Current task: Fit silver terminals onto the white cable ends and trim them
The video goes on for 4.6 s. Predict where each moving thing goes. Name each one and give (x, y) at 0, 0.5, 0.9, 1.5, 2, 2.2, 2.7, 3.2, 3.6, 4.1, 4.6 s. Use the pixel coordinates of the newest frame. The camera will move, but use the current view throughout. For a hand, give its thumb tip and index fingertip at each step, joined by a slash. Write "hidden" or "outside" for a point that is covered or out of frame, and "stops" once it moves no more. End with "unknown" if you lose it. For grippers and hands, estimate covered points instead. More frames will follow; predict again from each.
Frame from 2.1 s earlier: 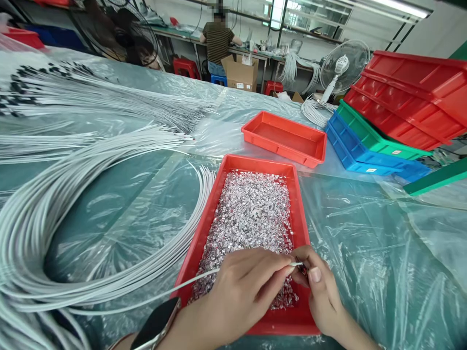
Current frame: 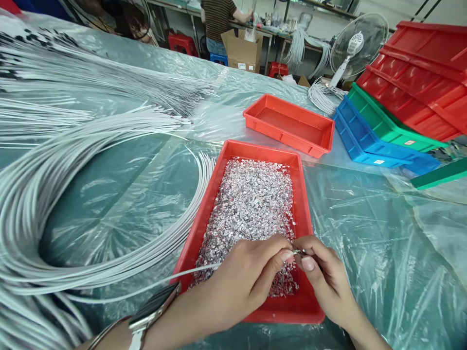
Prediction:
white cable: (194, 269) (195, 269) (194, 270) (199, 272) (201, 271) (201, 270) (199, 275) (199, 275) (199, 275) (200, 279) (201, 281)
small metal snips: (303, 254) (302, 256) (307, 253) (335, 257) (332, 253) (330, 251) (329, 250) (324, 247) (321, 245) (316, 242) (338, 234)
left hand: (286, 254)/(286, 270) (289, 262)/(289, 267) (283, 255)/(289, 268) (292, 259)/(285, 281) (293, 259)/(288, 279) (293, 259)/(287, 277) (294, 266)/(293, 271) (291, 258)/(285, 272) (291, 255)/(286, 275) (295, 258)/(286, 287) (299, 274)/(301, 292)
right hand: (298, 256)/(293, 261) (300, 258)/(296, 267) (297, 246)/(294, 255) (301, 259)/(304, 267) (301, 262)/(305, 266) (300, 260)/(304, 263) (300, 256)/(304, 262) (297, 256)/(304, 260) (297, 256)/(301, 262) (289, 256)/(299, 262) (310, 226)/(318, 243)

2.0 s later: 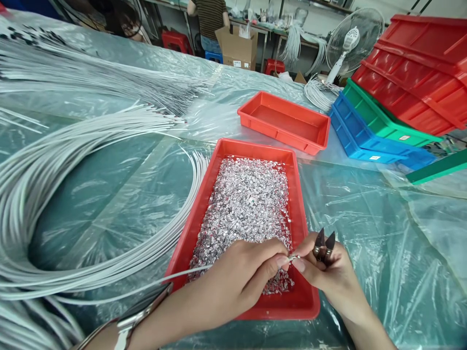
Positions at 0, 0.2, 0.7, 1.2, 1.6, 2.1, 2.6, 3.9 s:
white cable: (190, 271) (190, 271) (189, 275) (188, 275) (188, 276) (188, 279) (190, 281) (174, 288)
small metal snips: (323, 250) (322, 248) (320, 246) (316, 244) (312, 242) (309, 239) (330, 230) (328, 284)
left hand: (284, 256)/(279, 277) (284, 256)/(279, 275) (286, 264)/(284, 269) (282, 255)/(276, 270) (283, 252)/(277, 273) (286, 256)/(277, 285) (290, 272)/(292, 289) (286, 266)/(282, 277)
right hand: (292, 259)/(296, 263) (292, 258)/(296, 261) (292, 254)/(296, 259) (289, 253)/(296, 257) (288, 254)/(293, 259) (281, 254)/(291, 260) (303, 223)/(311, 240) (297, 263)/(297, 265)

